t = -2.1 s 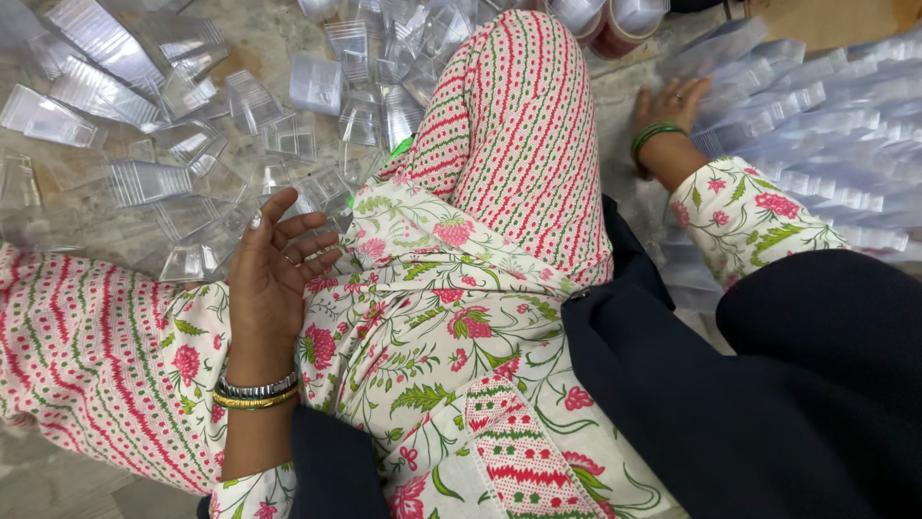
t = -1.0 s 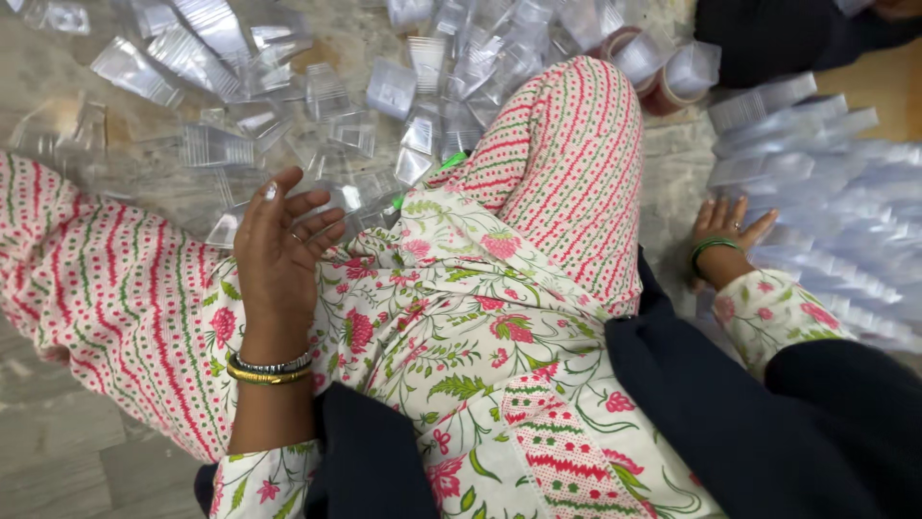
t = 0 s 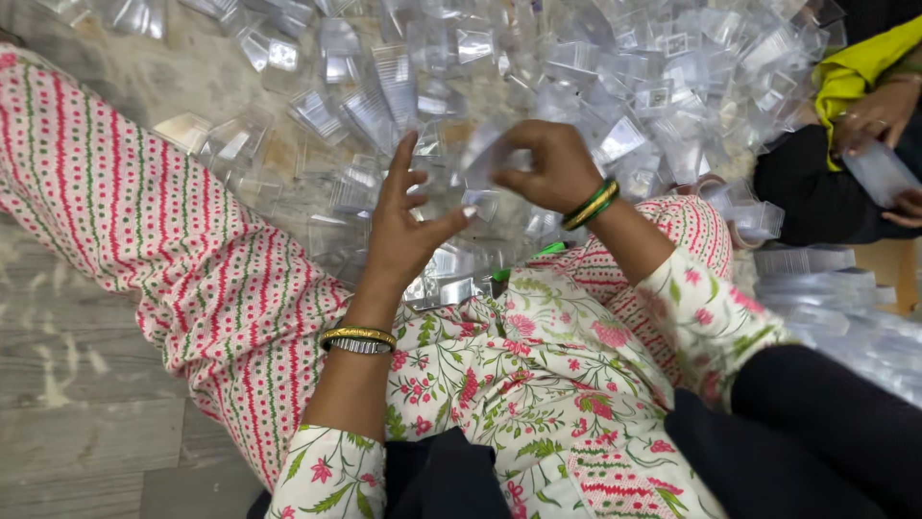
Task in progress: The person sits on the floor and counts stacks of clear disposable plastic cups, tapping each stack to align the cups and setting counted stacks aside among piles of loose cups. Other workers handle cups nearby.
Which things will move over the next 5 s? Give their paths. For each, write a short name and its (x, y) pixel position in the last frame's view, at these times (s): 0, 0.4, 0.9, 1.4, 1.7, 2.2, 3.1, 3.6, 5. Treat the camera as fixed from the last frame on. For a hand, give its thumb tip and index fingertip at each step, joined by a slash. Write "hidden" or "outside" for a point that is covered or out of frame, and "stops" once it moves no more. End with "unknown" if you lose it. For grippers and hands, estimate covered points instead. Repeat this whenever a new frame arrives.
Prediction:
stack of clear plastic cups: (487, 163) (361, 187) (392, 190) (327, 162) (340, 165) (408, 194) (415, 209) (457, 197) (488, 247)
short stack of clear plastic cups: (396, 84) (391, 77) (427, 96) hidden hidden hidden hidden hidden hidden
few nested clear plastic cups: (370, 121) (370, 121) (370, 121) (363, 104) (405, 105) hidden hidden hidden hidden
clear plastic cup: hidden hidden hidden hidden hidden hidden (502, 136) (486, 159) hidden
left hand: (460, 215)/(412, 148) (366, 167)/(342, 146) (414, 172)/(373, 145) (328, 153)/(303, 139) (335, 153)/(344, 148) (383, 176)/(427, 171) (404, 197)/(430, 171) (447, 231)/(443, 182) (459, 233)/(497, 225)
right hand: (497, 180)/(498, 162) (385, 110)/(351, 30) (431, 95)/(441, 62) (357, 116)/(323, 59) (401, 116)/(415, 99) (481, 179)/(487, 158) (524, 144)/(535, 130) (519, 160)/(503, 147) (624, 166)/(628, 167)

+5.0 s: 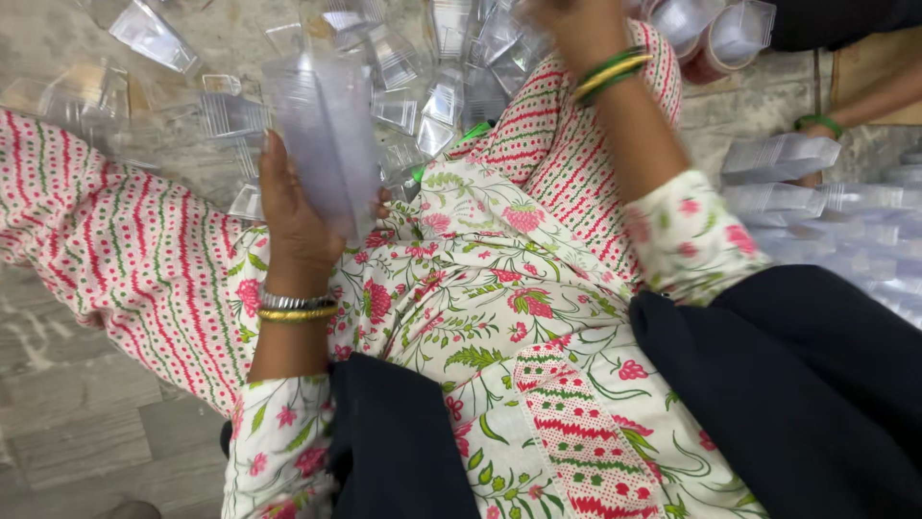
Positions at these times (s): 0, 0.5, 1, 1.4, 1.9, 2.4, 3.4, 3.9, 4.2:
stack of clear plastic cups: (329, 144) (307, 171) (355, 175) (378, 167) (394, 136) (394, 128) (393, 143) stops
left hand: (266, 136)/(340, 118) (259, 169)/(297, 150) (304, 167)/(349, 154) (311, 174)/(341, 140) (356, 195)/(327, 145) (344, 186)/(324, 164) (345, 184)/(339, 180) (347, 191)/(341, 176) (353, 191)/(342, 183)
right hand: (528, 2)/(536, 4) (405, 134)/(389, 86) (378, 120)/(362, 95) (395, 118)/(396, 98) (448, 109)/(416, 36) (408, 117)/(434, 46) (389, 179)/(425, 53) (386, 182)/(416, 59) (386, 185)/(414, 60)

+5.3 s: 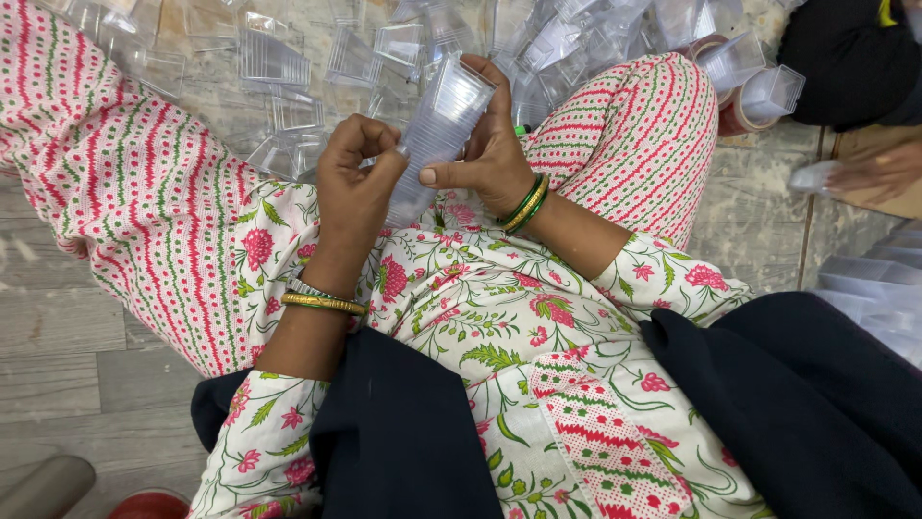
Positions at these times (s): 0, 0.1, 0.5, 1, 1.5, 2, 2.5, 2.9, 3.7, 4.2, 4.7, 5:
stack of clear plastic cups: (438, 137) (438, 137) (437, 140) (435, 145) (433, 147) (430, 150) (426, 155) (427, 154) (425, 163) stops
right hand: (426, 178)/(466, 59) (425, 180)/(465, 57) (426, 181)/(463, 62) (424, 186)/(457, 65) (422, 191)/(452, 68) (420, 196)/(447, 75) (420, 200)/(441, 79) (420, 200)/(439, 78) (418, 208)/(434, 86) stops

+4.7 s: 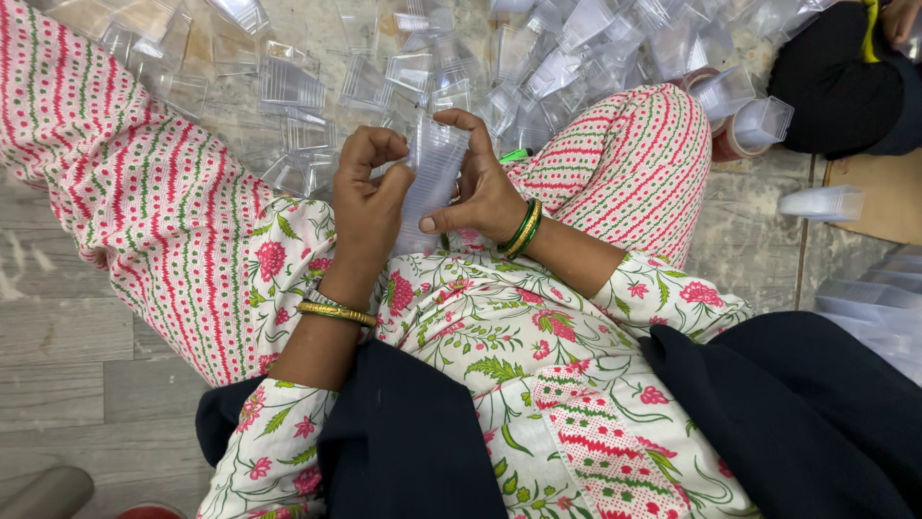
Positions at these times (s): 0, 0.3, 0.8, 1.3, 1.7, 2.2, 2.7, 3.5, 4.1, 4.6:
stack of clear plastic cups: (428, 182) (429, 183) (422, 186) (412, 202) (403, 183) (723, 64) (724, 317) hidden hidden hidden
stack of clear plastic cups: hidden hidden hidden hidden hidden hidden hidden (392, 116) (351, 117) (320, 111)
left hand: (404, 170)/(401, 152) (409, 164)/(400, 156) (397, 164)/(410, 165) (384, 154)/(409, 165) (352, 131)/(395, 107) (316, 127)/(357, 97) (279, 127)/(308, 114) (385, 119)/(380, 93) (361, 100)/(351, 77) (274, 54)/(316, 58)
right hand: (425, 226)/(438, 114) (424, 226)/(437, 113) (427, 200)/(431, 127) (467, 120)/(475, 112) (435, 193)/(440, 109) (687, 110)/(810, 26) (732, 270)/(727, 264) (440, 139)/(430, 114) (407, 49)/(407, 41) (386, 82)/(374, 58)

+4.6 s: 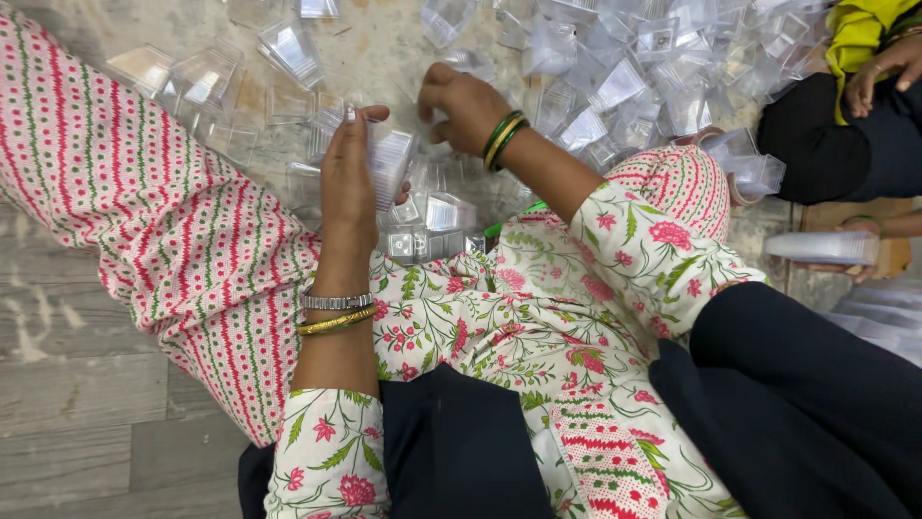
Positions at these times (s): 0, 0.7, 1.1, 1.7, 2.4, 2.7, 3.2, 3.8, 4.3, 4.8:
stack of clear plastic cups: (386, 169) (400, 165) (434, 166) (440, 165) (425, 154) (420, 156) (420, 160) (428, 166) (408, 160) (410, 163)
clear plastic cup: hidden hidden (440, 93) (462, 101) hidden hidden hidden hidden hidden hidden
clear plastic cup: hidden hidden hidden hidden hidden (488, 136) (510, 98) (485, 140) hidden hidden
left hand: (351, 117)/(384, 118) (375, 119)/(387, 105) (426, 138)/(425, 104) (425, 140)/(436, 132) (390, 126)/(422, 150) (393, 123)/(417, 141) (401, 123)/(425, 142) (385, 132)/(442, 130) (357, 122)/(428, 123) (363, 126)/(429, 124)
right hand: (436, 136)/(428, 115) (469, 45)/(473, 23) (457, 105)/(453, 95) (482, 92)/(471, 87) (467, 217)/(442, 209) (509, 127)/(505, 129) (542, 102)/(534, 98) (512, 124)/(507, 125) (533, 110)/(539, 87) (527, 117)/(520, 90)

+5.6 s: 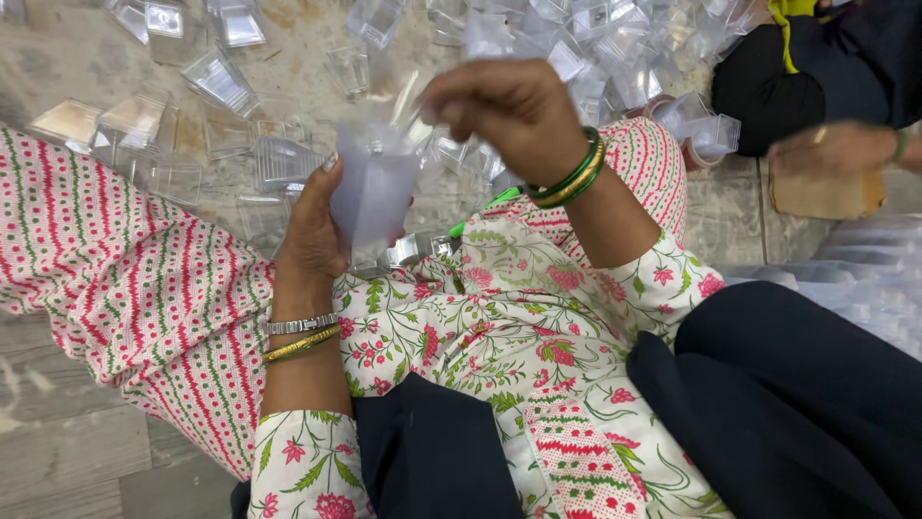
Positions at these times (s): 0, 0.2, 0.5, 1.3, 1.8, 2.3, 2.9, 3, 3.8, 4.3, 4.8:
stack of clear plastic cups: (375, 187) (376, 184) (359, 184) (345, 190) (334, 183) (375, 199) (396, 200) (400, 201) (418, 195) (415, 189) (441, 198)
few nested clear plastic cups: hidden hidden hidden hidden hidden hidden hidden hidden (489, 54) (458, 105) hidden
left hand: (333, 159)/(386, 158) (332, 164)/(390, 160) (307, 159)/(375, 148) (300, 164)/(364, 152) (293, 161)/(355, 150) (334, 179)/(391, 167) (360, 179)/(394, 181) (375, 179)/(392, 182) (415, 204)/(400, 165) (411, 199)/(390, 164) (449, 224)/(414, 173)
right hand: (455, 111)/(438, 96) (440, 104)/(420, 90) (445, 159)/(428, 147) (512, 131)/(515, 127) unknown

